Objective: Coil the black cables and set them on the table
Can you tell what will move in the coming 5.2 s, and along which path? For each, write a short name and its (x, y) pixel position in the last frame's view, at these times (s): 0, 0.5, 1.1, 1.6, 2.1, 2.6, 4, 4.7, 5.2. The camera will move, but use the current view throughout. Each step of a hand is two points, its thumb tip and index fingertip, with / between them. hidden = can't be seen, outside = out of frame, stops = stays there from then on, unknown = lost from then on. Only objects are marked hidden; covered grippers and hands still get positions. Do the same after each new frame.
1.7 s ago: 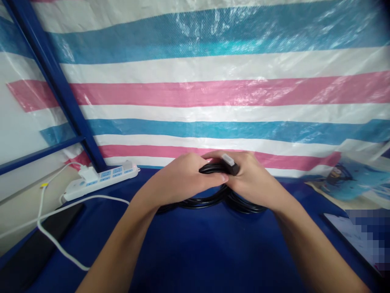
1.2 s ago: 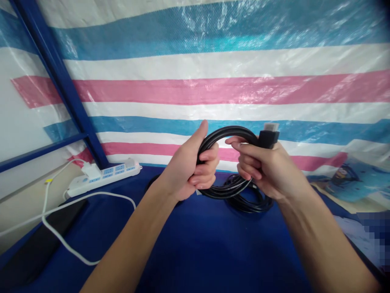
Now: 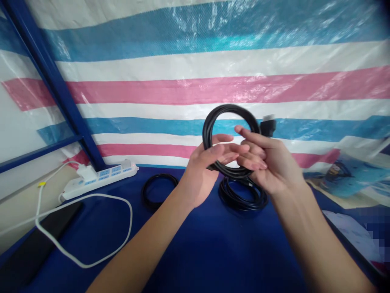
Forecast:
black HDMI cable: (232, 142) (247, 184) (250, 189) (246, 195) (238, 194) stops
black HDMI cable: (161, 192) (161, 192) (161, 192) (161, 192) (161, 192) (159, 192) (197, 178) (194, 157) (213, 162)
left hand: (225, 143)/(232, 140) (238, 175)/(235, 176) (236, 180)/(232, 174) (233, 182)/(229, 175) (229, 173)/(227, 169) (171, 210)/(173, 199) (179, 104)/(189, 101) (154, 113)/(153, 117) (172, 124)/(175, 121)
right hand: (243, 131)/(239, 129) (243, 171)/(242, 175) (247, 181)/(245, 176) (246, 183)/(247, 175) (256, 179)/(259, 174) (248, 187)/(246, 178) (214, 160)/(200, 155) (209, 159)/(200, 141) (193, 186)/(188, 154)

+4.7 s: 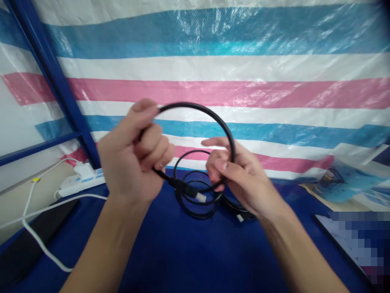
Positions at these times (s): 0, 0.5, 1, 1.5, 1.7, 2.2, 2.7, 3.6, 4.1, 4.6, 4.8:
black HDMI cable: (194, 159) (213, 164) (198, 197) (205, 171) (201, 193) (213, 177) (235, 194) (215, 173) (227, 192) (186, 139) (194, 144)
left hand: (156, 114)/(156, 119) (173, 126)/(176, 123) (198, 166)/(206, 166) (191, 128)/(194, 128) (208, 151)/(210, 155) (197, 125)/(200, 134) (229, 149)/(221, 179) (202, 125)/(192, 157) (219, 138)/(199, 170) (138, 107)/(140, 140) (148, 118)/(154, 152)
right hand: (209, 161)/(200, 143) (192, 187)/(189, 156) (218, 228)/(212, 234) (214, 148)/(213, 147) (207, 174)/(200, 168) (230, 143)/(223, 133) (231, 157)/(217, 160) (237, 140)/(222, 129) (243, 152)/(225, 141) (255, 134)/(219, 131) (215, 143)/(204, 138)

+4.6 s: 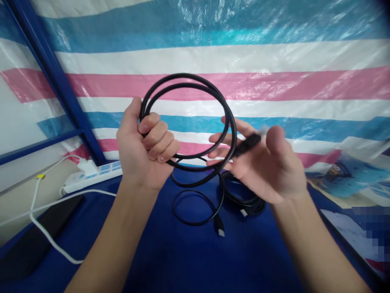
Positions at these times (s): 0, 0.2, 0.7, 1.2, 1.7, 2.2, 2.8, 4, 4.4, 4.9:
black HDMI cable: (189, 134) (196, 139) (224, 155) (252, 132) (203, 148) (210, 170) (215, 154) (224, 183) (222, 151) (214, 160)
left hand: (139, 100)/(142, 134) (149, 112)/(157, 146) (211, 133)/(208, 143) (234, 149)/(225, 146) (191, 130)/(195, 123) (221, 155)/(215, 159) (218, 131)/(184, 159) (234, 172)/(229, 177) (206, 130)/(205, 140) (217, 137)/(207, 137)
right hand: (264, 124)/(224, 123) (220, 136)/(208, 131) (240, 130)/(233, 128) (268, 122)/(266, 114) (216, 146)/(209, 137) (219, 158)/(224, 168) (226, 136)/(222, 135) (224, 163)/(214, 171) (246, 131)/(241, 139) (243, 130)/(222, 121)

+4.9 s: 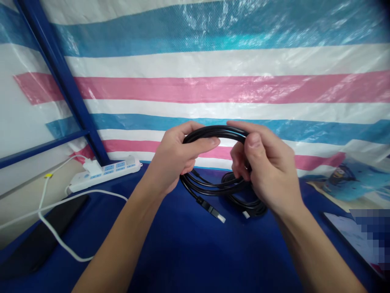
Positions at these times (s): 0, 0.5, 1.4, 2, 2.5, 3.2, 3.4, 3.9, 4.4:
black HDMI cable: (218, 161) (227, 147) (217, 136) (219, 144) (213, 170) (225, 184) (225, 180) (236, 166) (247, 184)
left hand: (222, 140)/(212, 139) (208, 131)/(199, 141) (196, 126)/(184, 145) (202, 129)/(185, 149) (225, 173)/(212, 166) (237, 156)/(232, 177) (252, 174)/(236, 169) (221, 153)/(211, 152) (238, 173)/(233, 167)
right hand: (247, 133)/(227, 124) (269, 122)/(253, 107) (238, 136)/(234, 127) (241, 131)/(236, 130) (217, 158)/(213, 158) (235, 181)/(220, 196) (231, 171)/(225, 176) (242, 151)/(254, 153) (256, 175)/(257, 169)

